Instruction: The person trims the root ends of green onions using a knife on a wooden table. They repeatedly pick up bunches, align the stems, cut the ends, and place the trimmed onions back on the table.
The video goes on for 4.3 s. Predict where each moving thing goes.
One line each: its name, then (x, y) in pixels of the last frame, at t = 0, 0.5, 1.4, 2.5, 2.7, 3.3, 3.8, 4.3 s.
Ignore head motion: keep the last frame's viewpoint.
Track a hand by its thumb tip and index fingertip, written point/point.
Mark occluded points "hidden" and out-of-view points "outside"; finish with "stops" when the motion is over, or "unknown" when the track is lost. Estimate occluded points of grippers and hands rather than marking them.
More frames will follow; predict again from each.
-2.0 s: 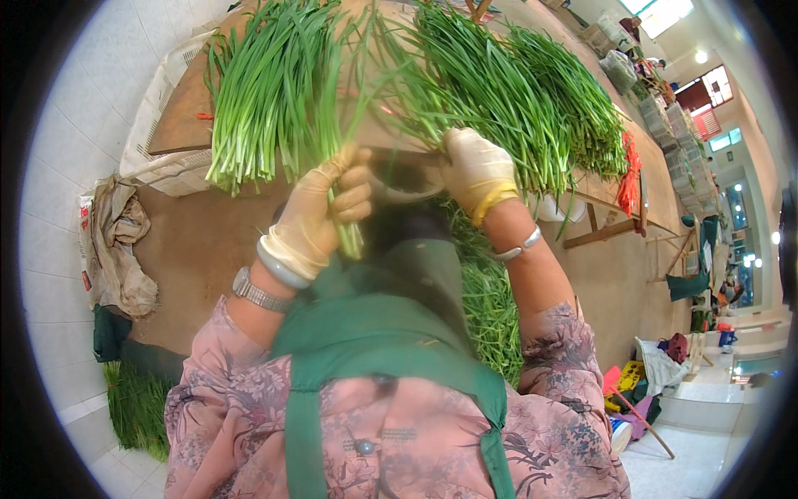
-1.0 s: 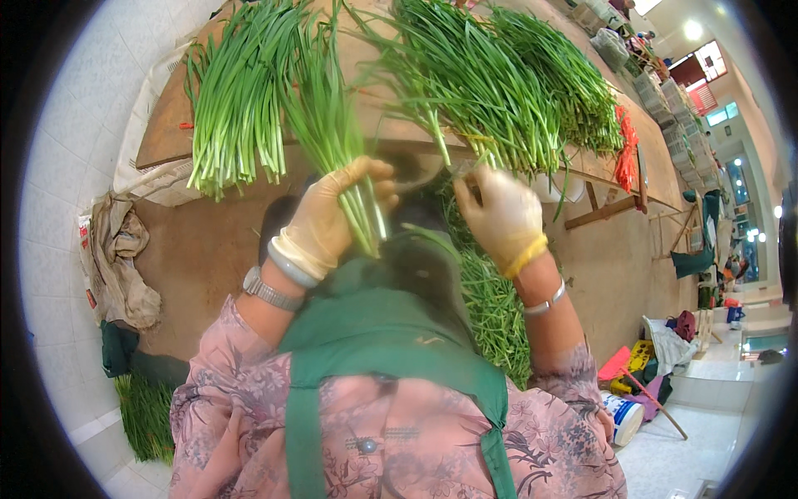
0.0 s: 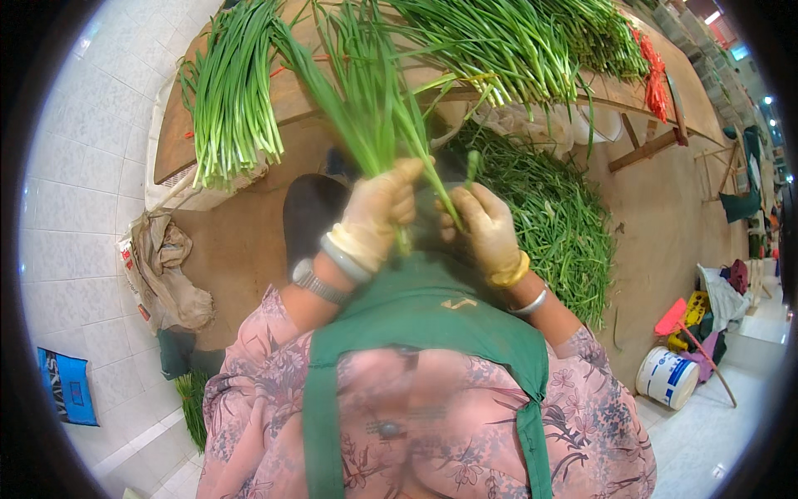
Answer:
bunch of green onions: (369, 122) (380, 124) (348, 109) (374, 115) (387, 111) (377, 136) (387, 112) (393, 118)
single green onion stalk: hidden hidden hidden (433, 127) (432, 136) (435, 149) (423, 151) (439, 160)
left hand: (410, 161)/(427, 161) (416, 165)/(436, 164) (384, 150)/(396, 159) (411, 157)/(424, 164) (426, 156)/(429, 171) (414, 182)/(431, 185) (429, 185)/(430, 188) (444, 177)/(440, 185)
right hand: (457, 190)/(450, 205) (443, 179)/(415, 209) (531, 215)/(541, 217) (455, 216)/(453, 244) (449, 224)/(456, 233) (442, 230)/(444, 231) (440, 216)/(453, 220) (506, 230)/(506, 235)

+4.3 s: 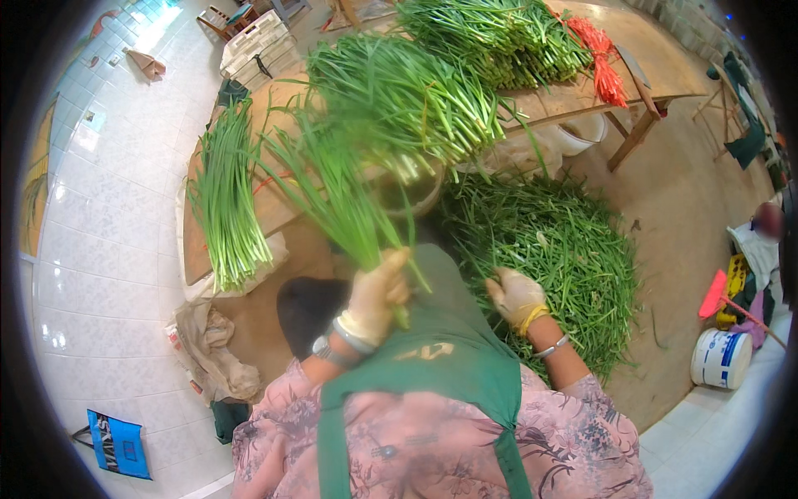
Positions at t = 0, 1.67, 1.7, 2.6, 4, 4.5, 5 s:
bunch of green onions: (347, 212) (288, 229) (291, 231) (336, 219) (238, 222) (314, 205) (331, 204)
single green onion stalk: hidden (355, 189) (355, 195) (374, 219) hidden hidden hidden
single green onion stalk: hidden hidden hidden hidden (325, 203) (362, 205) (382, 219)
left hand: (401, 251)/(399, 258) (317, 250)/(337, 237) (322, 251)/(342, 238) (385, 241)/(400, 241) (247, 229)/(264, 219) (352, 227)/(360, 224) (377, 228)/(379, 231)
right hand: (484, 278)/(490, 281) (390, 250)/(392, 261) (389, 258)/(392, 268) (404, 256)/(408, 257) (347, 240)/(356, 228) (383, 244)/(382, 244) (479, 268)/(485, 266)

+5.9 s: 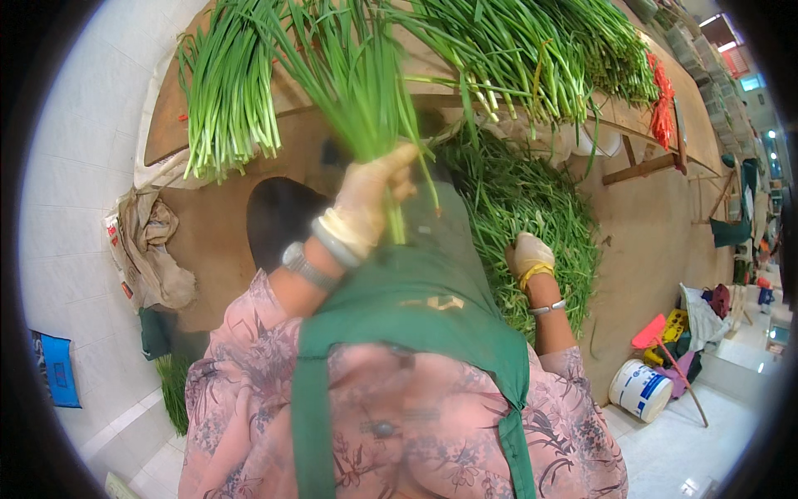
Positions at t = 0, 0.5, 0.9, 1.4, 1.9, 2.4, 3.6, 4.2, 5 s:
bunch of green onions: (362, 106) (362, 113) (374, 113) (375, 97) (330, 80) (336, 120) (376, 119) (353, 106) (357, 107)
single green onion stalk: hidden hidden hidden hidden (459, 61) (438, 123) hidden hidden hidden
single green onion stalk: hidden hidden hidden hidden hidden hidden (450, 79) (450, 79) (402, 167)
left hand: (405, 147)/(411, 150) (401, 152)/(411, 151) (414, 148)/(426, 139) (408, 133)/(421, 127) (358, 106)/(392, 97) (383, 154)/(395, 146) (422, 165)/(424, 156) (386, 149)/(399, 142) (399, 157)/(409, 155)
right hand: (501, 237)/(511, 241) (441, 162)/(447, 156) (473, 214)/(468, 202) (460, 231)/(461, 237) (481, 100)/(497, 106) (455, 204)/(459, 214) (434, 210)/(452, 198) (510, 235)/(517, 229) (435, 223)/(436, 222)

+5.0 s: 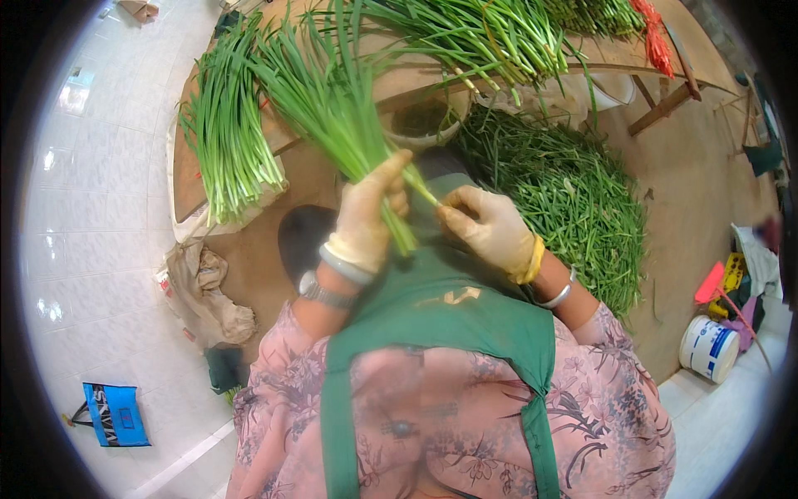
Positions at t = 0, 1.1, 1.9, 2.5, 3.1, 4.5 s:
bunch of green onions: (343, 125) (338, 135) (334, 131) (286, 152) (326, 146) (288, 137)
single green onion stalk: hidden hidden hidden (354, 108) (365, 171) hidden
left hand: (394, 160)/(406, 155) (390, 159)/(394, 155) (378, 156)/(382, 158) (331, 181)/(344, 169) (363, 184)/(376, 179) (337, 153)/(352, 144)
right hand: (442, 214)/(446, 213) (475, 201)/(476, 168) (544, 226)/(565, 223) (407, 197)/(415, 205) (385, 159)/(386, 174) (447, 123)/(448, 167)

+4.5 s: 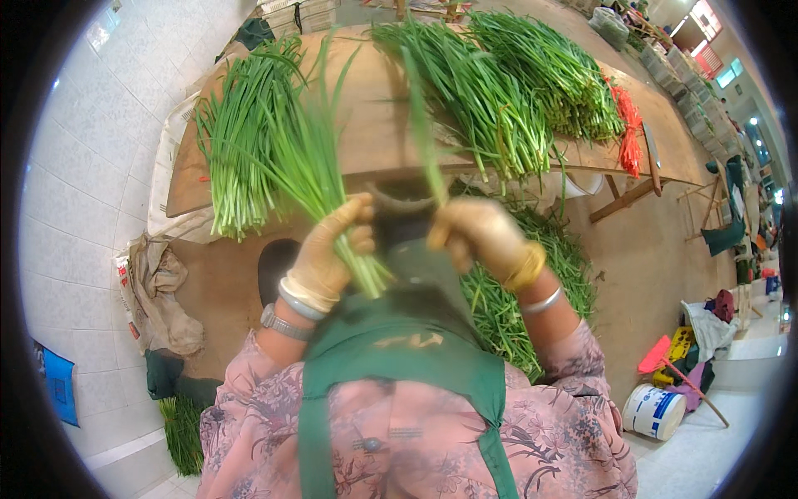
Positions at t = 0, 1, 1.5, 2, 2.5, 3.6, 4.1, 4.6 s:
bunch of green onions: (312, 175) (376, 189) (379, 188) (372, 191) (358, 187) (367, 187) (348, 185) (334, 172)
single green onion stalk: (424, 131) (418, 222) (419, 225) (420, 237) hidden hidden hidden hidden
left hand: (351, 203)/(364, 198) (417, 230)/(413, 228) (419, 230)/(415, 226) (417, 222)/(410, 217) (405, 228)/(405, 218) (413, 231)/(413, 220) (398, 221)/(398, 209) (367, 204)/(390, 198)
right hand: (454, 204)/(446, 238) (448, 264)/(436, 269) (435, 250)/(429, 249) (529, 300)/(525, 298) (428, 259)/(428, 253) (424, 248)/(420, 248) (492, 289)/(500, 291) (479, 185)/(493, 192)

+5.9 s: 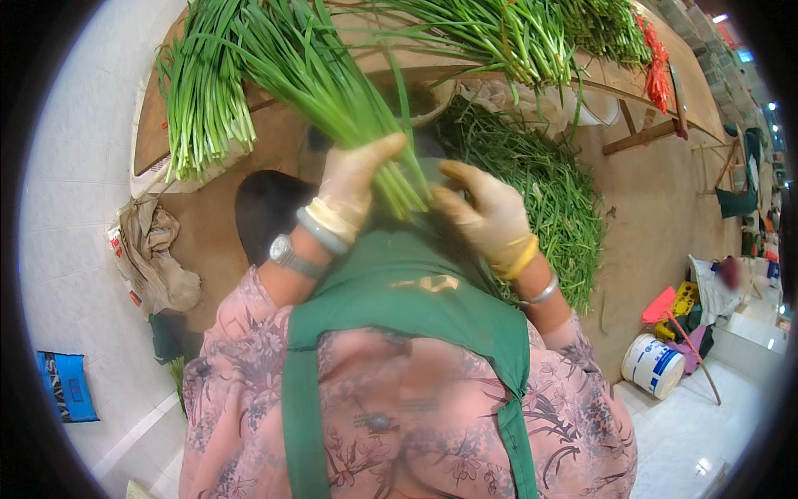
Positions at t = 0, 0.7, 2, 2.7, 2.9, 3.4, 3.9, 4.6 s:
bunch of green onions: (339, 106) (333, 102) (314, 103) (333, 75) (343, 63) (324, 72) (362, 69) (350, 75)
single green onion stalk: hidden hidden (445, 73) (439, 69) (418, 71) (384, 115) hidden hidden
single green onion stalk: hidden hidden (423, 102) (423, 102) (432, 93) (452, 74) (423, 124) (399, 131)
left hand: (398, 138)/(394, 134) (381, 139)/(390, 128) (359, 138)/(370, 128) (387, 113)/(391, 109) (399, 103)/(402, 104) (374, 110)/(383, 106) (407, 101)/(406, 99) (391, 118)/(391, 108)
right hand: (444, 192)/(454, 177) (491, 224)/(496, 224) (495, 133)/(496, 122) (452, 107)/(438, 115) (416, 112)/(410, 125) (454, 114)/(459, 118) (463, 175)/(467, 177) (451, 167)/(443, 165)

